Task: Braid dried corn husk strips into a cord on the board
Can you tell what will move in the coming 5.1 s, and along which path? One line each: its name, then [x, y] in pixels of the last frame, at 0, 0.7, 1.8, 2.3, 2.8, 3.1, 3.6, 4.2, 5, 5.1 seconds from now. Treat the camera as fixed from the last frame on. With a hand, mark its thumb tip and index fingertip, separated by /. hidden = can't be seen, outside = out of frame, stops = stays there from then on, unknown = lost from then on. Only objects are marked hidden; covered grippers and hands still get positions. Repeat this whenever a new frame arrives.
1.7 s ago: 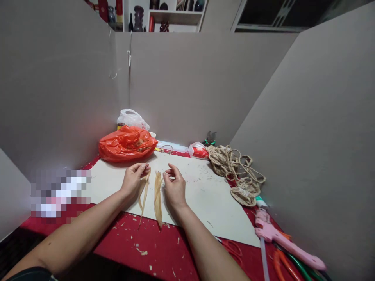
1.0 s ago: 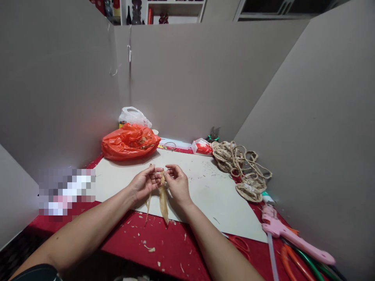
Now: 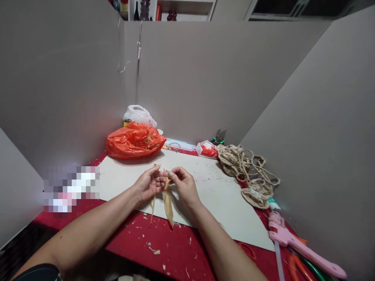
left hand: [159, 166]/[166, 174] [149, 155]/[163, 160] [168, 170]/[169, 180] [175, 176]/[172, 182] [172, 176]/[164, 182] [170, 184]/[164, 184] [171, 177]/[165, 181] [170, 175]/[164, 180] [169, 180]/[164, 183] [170, 180]/[166, 183]
right hand: [170, 172]/[171, 175] [175, 169]/[172, 176] [168, 174]/[164, 177] [183, 167]/[181, 170] [168, 176]/[169, 177] [167, 178]/[169, 180] [169, 174]/[170, 179] [170, 174]/[170, 176] [168, 178]/[170, 179] [168, 177]/[169, 178]

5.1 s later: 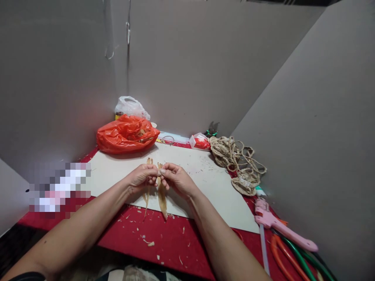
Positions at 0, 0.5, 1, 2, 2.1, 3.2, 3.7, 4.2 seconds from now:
long narrow corn husk strip: [147, 193] [147, 193] [147, 193] [147, 193] [147, 193] [147, 193] [152, 164] [135, 148]
wide corn husk piece: [162, 193] [162, 193] [162, 193] [162, 193] [162, 193] [162, 193] [155, 166] [140, 149]
left hand: [162, 174]/[158, 177] [164, 171]/[158, 175] [159, 163]/[157, 170] [166, 170]/[160, 176] [165, 169]/[160, 176] [161, 166]/[155, 165] [147, 174]/[154, 160] [133, 155]/[137, 142]
right hand: [161, 171]/[162, 172] [162, 166]/[164, 171] [162, 165]/[159, 168] [171, 163]/[170, 168] [167, 163]/[165, 167] [176, 158]/[174, 166] [190, 153]/[193, 150] [183, 154]/[185, 151]

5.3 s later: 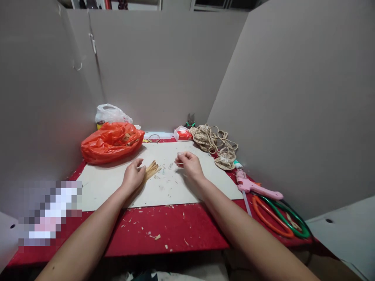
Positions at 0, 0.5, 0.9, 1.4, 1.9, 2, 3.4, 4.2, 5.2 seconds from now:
left hand: [144, 168]/[144, 161] [154, 167]/[152, 164] [160, 169]/[156, 162] [161, 178]/[162, 164] [164, 177]/[167, 174] [164, 177]/[168, 175] [168, 176]/[167, 179] [165, 175]/[163, 174] [164, 176]/[167, 172]
right hand: [178, 155]/[180, 158] [172, 164]/[173, 161] [165, 170]/[164, 169] [164, 180]/[165, 187] [166, 173]/[165, 178] [165, 173]/[166, 178] [167, 174]/[170, 174] [164, 172]/[166, 174] [165, 172]/[162, 175]

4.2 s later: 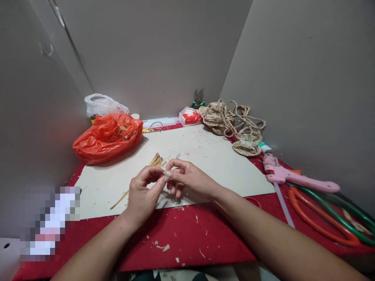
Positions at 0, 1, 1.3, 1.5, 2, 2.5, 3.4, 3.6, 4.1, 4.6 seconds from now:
left hand: [167, 177]/[164, 175] [165, 178]/[169, 173] [163, 177]/[167, 175] [162, 177]/[166, 176] [165, 178]/[169, 174] [164, 180]/[167, 179] [145, 166]/[147, 167] [165, 172]/[163, 175] [167, 175]/[167, 179] [164, 173]/[166, 177]
right hand: [165, 173]/[168, 174] [166, 174]/[164, 176] [164, 176]/[161, 179] [163, 176]/[160, 180] [167, 174]/[164, 178] [165, 179]/[161, 182] [175, 163]/[175, 155] [170, 170]/[169, 160] [167, 174]/[164, 161] [166, 174]/[163, 160]

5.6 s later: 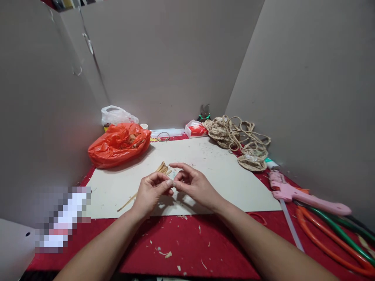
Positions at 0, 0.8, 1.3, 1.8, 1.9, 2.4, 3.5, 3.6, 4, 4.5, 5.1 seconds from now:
long narrow corn husk strip: [136, 194] [136, 194] [136, 194] [136, 194] [136, 194] [136, 194] [153, 191] [153, 191] [160, 192] [157, 195] [156, 195]
wide corn husk piece: [162, 172] [162, 172] [162, 172] [162, 172] [162, 172] [162, 172] [153, 199] [157, 198] [166, 192] [171, 197] [170, 197]
left hand: [174, 181]/[169, 183] [171, 181]/[173, 186] [171, 177]/[171, 185] [171, 180]/[171, 184] [171, 180]/[172, 184] [153, 168]/[156, 178] [170, 173]/[162, 174] [173, 170]/[165, 170] [179, 170]/[174, 168] [175, 174]/[175, 173] [175, 171]/[172, 171]
right hand: [172, 181]/[169, 167] [171, 181]/[168, 168] [172, 182]/[167, 170] [174, 182]/[170, 167] [174, 182]/[170, 167] [176, 181]/[172, 167] [177, 169]/[182, 181] [174, 170]/[178, 182] [179, 167]/[178, 171] [177, 167]/[177, 173] [175, 172]/[178, 174]

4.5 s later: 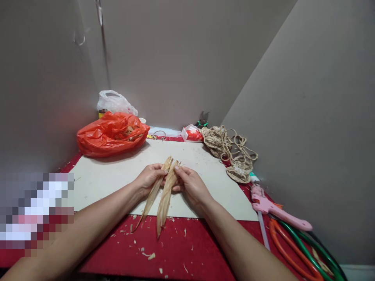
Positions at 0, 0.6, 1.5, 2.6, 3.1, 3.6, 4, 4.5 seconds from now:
long narrow corn husk strip: [152, 194] [152, 194] [153, 196] [154, 197] [158, 199] [161, 193] [165, 202] [187, 220]
wide corn husk piece: [165, 197] [165, 198] [172, 200] [179, 199] [190, 202] stops
short narrow corn husk strip: hidden hidden [159, 195] [157, 191] [167, 190] [193, 188] [193, 187] [193, 190]
left hand: [170, 174]/[169, 172] [171, 170]/[166, 170] [171, 170]/[173, 172] [167, 165]/[170, 167] [174, 169]/[176, 165] [173, 167]/[176, 170] [177, 173]/[173, 177] [179, 182]/[174, 178]
right hand: [173, 167]/[171, 173] [171, 172]/[172, 175] [173, 170]/[175, 170] [172, 173]/[173, 164] [167, 176]/[167, 177] [180, 164]/[178, 166] [179, 168]/[183, 172] [178, 170]/[184, 175]

